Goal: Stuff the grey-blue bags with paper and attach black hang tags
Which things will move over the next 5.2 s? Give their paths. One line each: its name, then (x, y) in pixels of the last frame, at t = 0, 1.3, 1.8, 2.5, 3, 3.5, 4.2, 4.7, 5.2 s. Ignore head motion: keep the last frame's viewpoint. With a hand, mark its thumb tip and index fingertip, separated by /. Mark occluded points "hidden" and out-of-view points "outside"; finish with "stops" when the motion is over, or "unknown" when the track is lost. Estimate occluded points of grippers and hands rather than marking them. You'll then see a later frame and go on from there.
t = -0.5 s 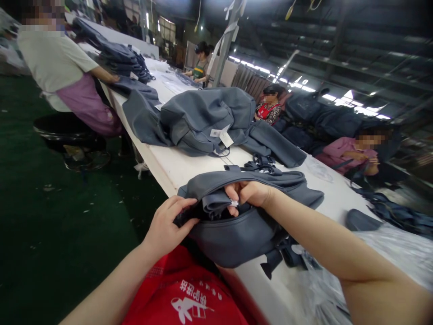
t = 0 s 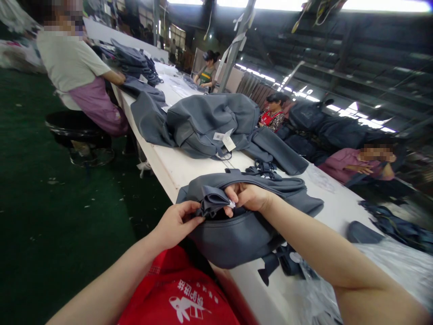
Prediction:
left hand: (202, 218)/(204, 211) (166, 209)/(170, 213) (174, 225)/(172, 231) (177, 225)/(178, 229) (206, 207)/(217, 197) (236, 212)/(245, 208) (294, 203)/(288, 202) (292, 204)/(276, 203) (269, 215)/(266, 208)
right hand: (238, 206)/(236, 201) (181, 220)/(187, 221) (181, 222)/(184, 225) (188, 225)/(194, 226) (219, 252)/(224, 235) (283, 232)/(277, 232) (306, 226)/(306, 197) (294, 207)/(294, 202) (293, 205)/(289, 193)

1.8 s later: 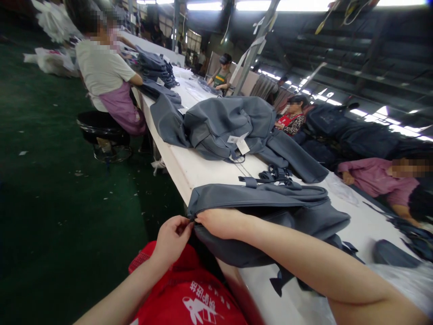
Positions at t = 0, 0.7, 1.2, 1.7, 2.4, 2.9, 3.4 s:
left hand: (192, 224)/(189, 229) (195, 224)/(195, 228) (225, 208)/(236, 200) (258, 217)/(268, 214) (319, 213)/(311, 212) (318, 214)/(298, 211) (293, 223)/(288, 215)
right hand: (199, 222)/(201, 225) (207, 225)/(212, 227) (238, 255)/(240, 239) (309, 242)/(301, 242) (331, 239)/(332, 208) (317, 217)/(318, 212) (316, 215)/(312, 202)

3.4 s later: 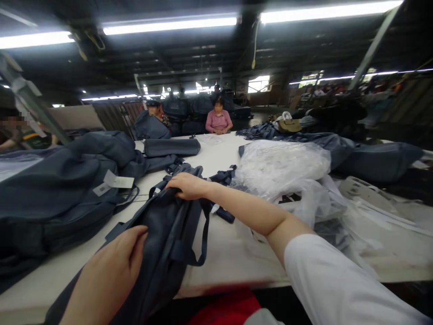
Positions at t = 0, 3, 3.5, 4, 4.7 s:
grey-blue zippered bag: (152, 244) (131, 230) stops
black and white hang tag set: hidden hidden hidden (258, 201) (206, 242)
right hand: (176, 195)/(166, 191) (262, 190)/(259, 190) (261, 199)/(259, 197) (272, 196)/(259, 195) (230, 253)/(217, 245)

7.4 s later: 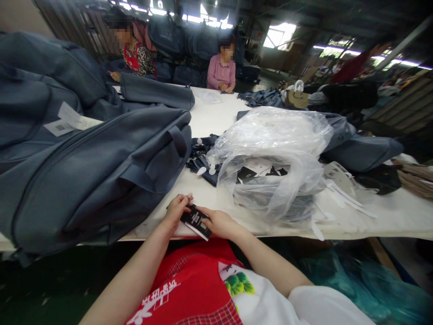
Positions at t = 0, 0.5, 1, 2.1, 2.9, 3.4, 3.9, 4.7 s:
black and white hang tag set: (195, 220) (191, 213) (197, 200) (183, 229) (154, 255) (173, 253) (195, 251) (178, 254)
left hand: (191, 194)/(191, 201) (181, 193)/(194, 205) unknown
right hand: (204, 220)/(197, 207) (198, 220)/(199, 205) (202, 217)/(207, 221) (195, 215)/(197, 200) (159, 243)/(160, 238) unknown

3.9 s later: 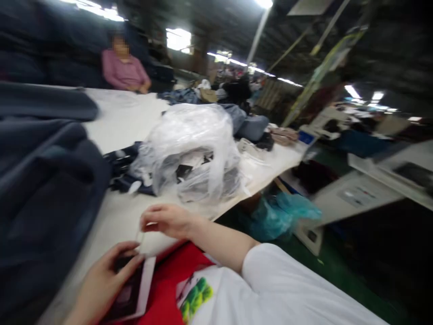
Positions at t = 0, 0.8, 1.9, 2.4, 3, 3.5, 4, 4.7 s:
grey-blue zippered bag: (44, 212) (44, 212) (44, 212) (44, 212) (44, 212) outside outside outside
black and white hang tag set: (132, 289) (109, 311) hidden hidden outside outside outside outside
right hand: (141, 223)/(140, 223) (108, 221)/(108, 224) unknown

